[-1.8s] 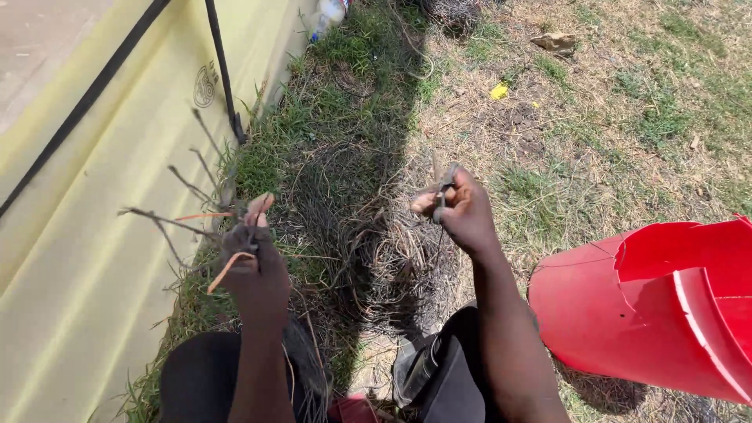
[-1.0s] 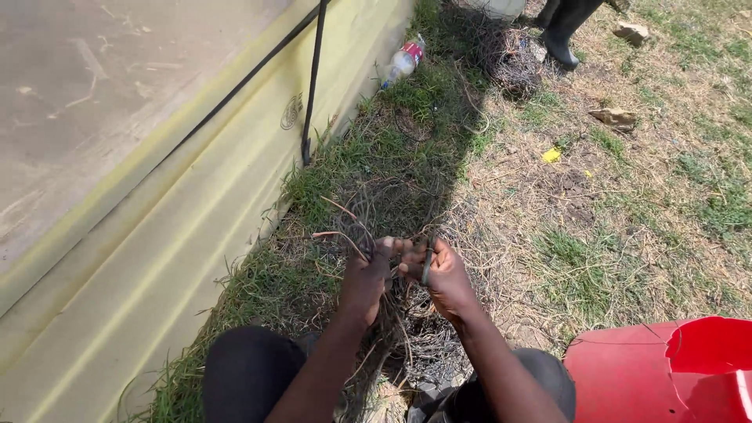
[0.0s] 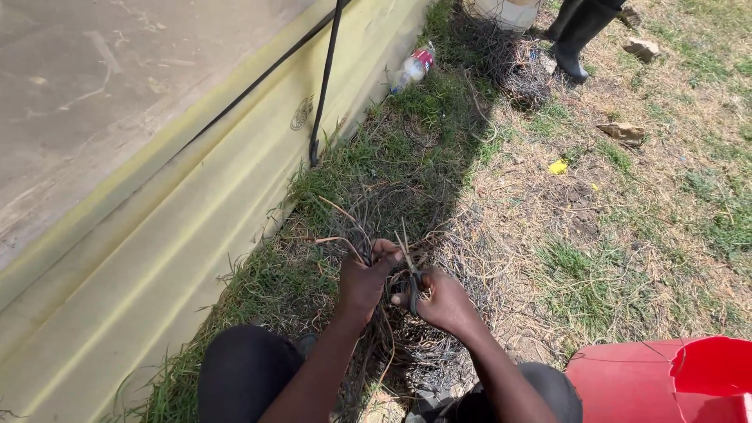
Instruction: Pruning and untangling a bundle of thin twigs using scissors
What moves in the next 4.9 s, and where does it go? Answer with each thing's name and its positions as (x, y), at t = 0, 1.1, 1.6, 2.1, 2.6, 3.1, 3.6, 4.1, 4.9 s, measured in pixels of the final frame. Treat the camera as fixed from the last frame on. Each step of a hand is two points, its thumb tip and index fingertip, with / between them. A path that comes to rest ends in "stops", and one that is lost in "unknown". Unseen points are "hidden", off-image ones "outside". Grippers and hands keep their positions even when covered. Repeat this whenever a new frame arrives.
scissors with dark handles: (412, 270) (412, 272) (479, 224) (602, 213) (473, 193) (319, 206) (249, 377) (466, 268) (415, 176)
bundle of thin dark and orange twigs: (370, 260) (364, 258) (302, 232) (118, 248) outside outside outside (392, 231) (328, 212)
left hand: (396, 251)/(394, 248) (393, 252)/(391, 247) (331, 217)/(335, 223) unknown
right hand: (395, 301)/(418, 292) (400, 299)/(422, 306) (452, 251)/(463, 235) (558, 217)/(571, 214) (458, 215)/(466, 199) (310, 241)/(328, 226) outside/(250, 413) (451, 264)/(457, 265) (400, 197)/(416, 181)

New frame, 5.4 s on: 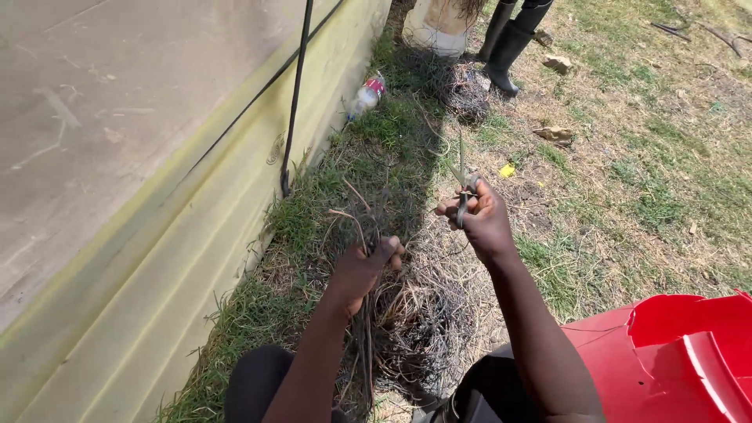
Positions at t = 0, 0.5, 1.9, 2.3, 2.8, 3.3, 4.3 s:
scissors with dark handles: (464, 189) (472, 221) (426, 254) (413, 255) (414, 259) (406, 267) (405, 265)
bundle of thin dark and orange twigs: (370, 251) (378, 261) (354, 254) (364, 255) (363, 257) (369, 258) (370, 259)
left hand: (387, 237)/(400, 247) (398, 257)/(404, 259) (373, 240)/(372, 237) (380, 250)/(376, 248) (382, 247)/(381, 248) (387, 254)/(379, 252) (378, 255)/(374, 263)
right hand: (439, 204)/(457, 188) (455, 229)/(475, 223) (429, 271)/(436, 263) (423, 273)/(428, 266) (421, 283)/(431, 271) (413, 291)/(423, 280) (416, 290)/(425, 281)

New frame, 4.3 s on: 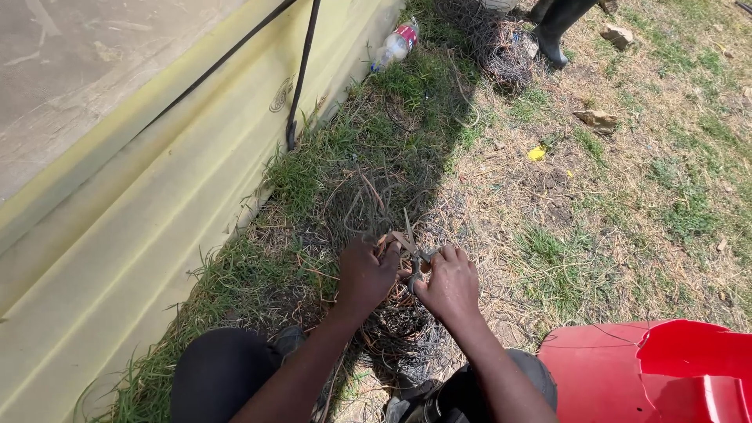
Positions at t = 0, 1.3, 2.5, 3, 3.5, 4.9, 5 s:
bundle of thin dark and orange twigs: (380, 244) (378, 247) (379, 244) (384, 244) (377, 245) (353, 245) (353, 245)
left hand: (390, 241)/(384, 249) (390, 248)/(383, 246) (393, 243)/(387, 237) (393, 249)/(383, 232) (383, 242)/(380, 249) (366, 249)/(361, 244) (367, 248)/(354, 245)
right hand: (423, 282)/(434, 273) (419, 284)/(433, 273) (414, 286)/(426, 284) (421, 284)/(431, 277) (421, 278)/(431, 274) (405, 278)/(418, 276) (406, 276)/(420, 271)

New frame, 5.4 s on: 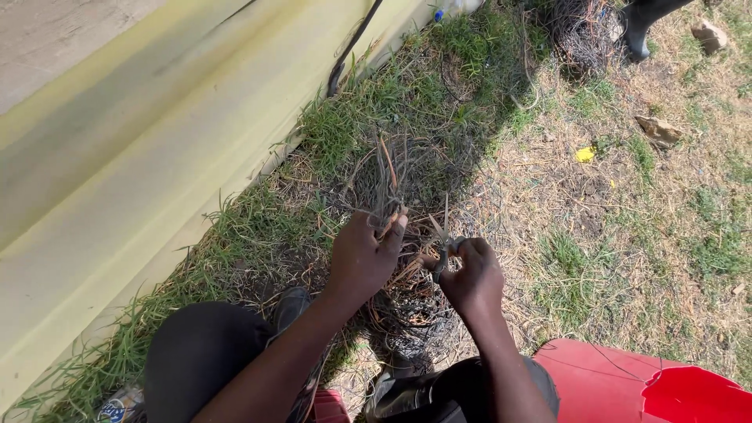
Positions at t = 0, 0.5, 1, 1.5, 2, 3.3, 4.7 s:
scissors with dark handles: (444, 240) (499, 223) (513, 228) (442, 237) (436, 241) (509, 240) (451, 247)
bundle of thin dark and orange twigs: (384, 224) (423, 255) (409, 241) (397, 225) (395, 223) (399, 225) (402, 240)
left hand: (402, 220)/(386, 217) (443, 265)/(438, 271) (439, 237)/(420, 257) (417, 213)/(404, 238) (413, 211)/(405, 242) (416, 219)/(404, 238) (430, 248)/(419, 260)
right hand: (427, 259)/(448, 256) (456, 242)/(472, 232) (466, 236)/(489, 229) (438, 260)/(449, 257) (427, 258)/(443, 263) (450, 244)/(470, 236) (447, 243)/(475, 225)

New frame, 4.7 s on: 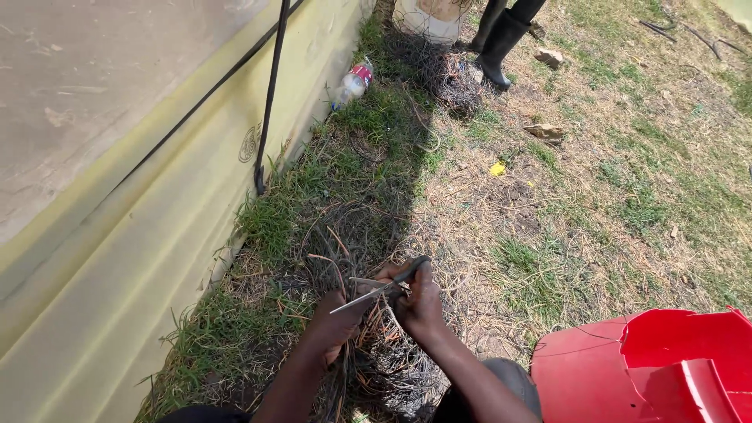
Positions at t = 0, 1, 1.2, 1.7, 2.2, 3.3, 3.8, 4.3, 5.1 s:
scissors with dark handles: (389, 286) (435, 257) (440, 258) (418, 268) (416, 277) (384, 282) (376, 283) (378, 283) (421, 270)
bundle of thin dark and orange twigs: (347, 296) (340, 292) (336, 281) stops
left hand: (374, 294)/(369, 308) (370, 287)/(369, 285) (357, 274)/(355, 275) (368, 275)/(363, 282) (357, 273)/(356, 270) (347, 275)/(348, 266) (348, 275)/(346, 266) (349, 270)/(343, 274) (349, 276)/(351, 274)
right hand: (387, 284)/(400, 259) (410, 263)/(436, 251) (408, 265)/(436, 253) (392, 278)/(414, 263) (390, 277)/(416, 264) (397, 305)/(402, 304) (381, 307)/(391, 306) (387, 305)/(391, 301) (385, 289)/(398, 284)

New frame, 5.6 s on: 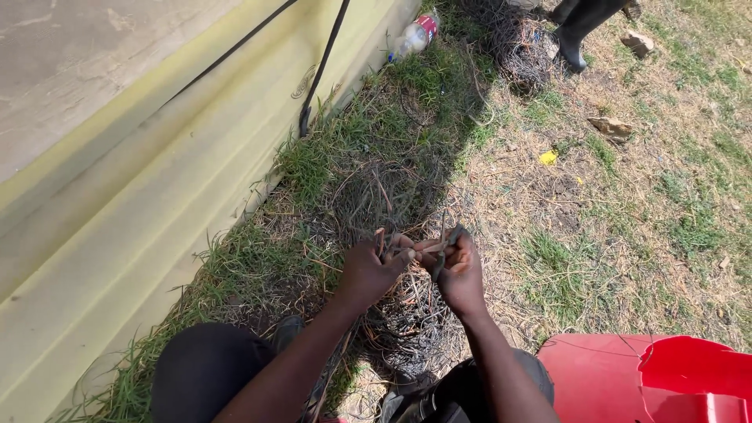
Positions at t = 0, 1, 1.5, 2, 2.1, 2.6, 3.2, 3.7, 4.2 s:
scissors with dark handles: (443, 246) (612, 229) (460, 246) (617, 234) (585, 221) (454, 249) (444, 264) (419, 256) (416, 257)
bundle of thin dark and orange twigs: (384, 249) (209, 196) (396, 244) (387, 242) (383, 243) (358, 233) (357, 233) (373, 247) (378, 243)
left hand: (404, 249)/(402, 242) (239, 167)/(245, 177) (420, 242)/(412, 245) (412, 240)/(402, 262) (408, 235)/(406, 262) (372, 226)/(385, 207) (383, 220)/(386, 217) (396, 243)/(391, 235) (398, 239)/(401, 235)
right hand: (419, 255)/(442, 240) (573, 225)/(603, 228) (442, 251)/(465, 239) (575, 220)/(599, 227) (553, 221)/(578, 227) (439, 251)/(463, 230) (421, 275)/(441, 265) (417, 269)/(425, 269) (414, 288)/(425, 288)

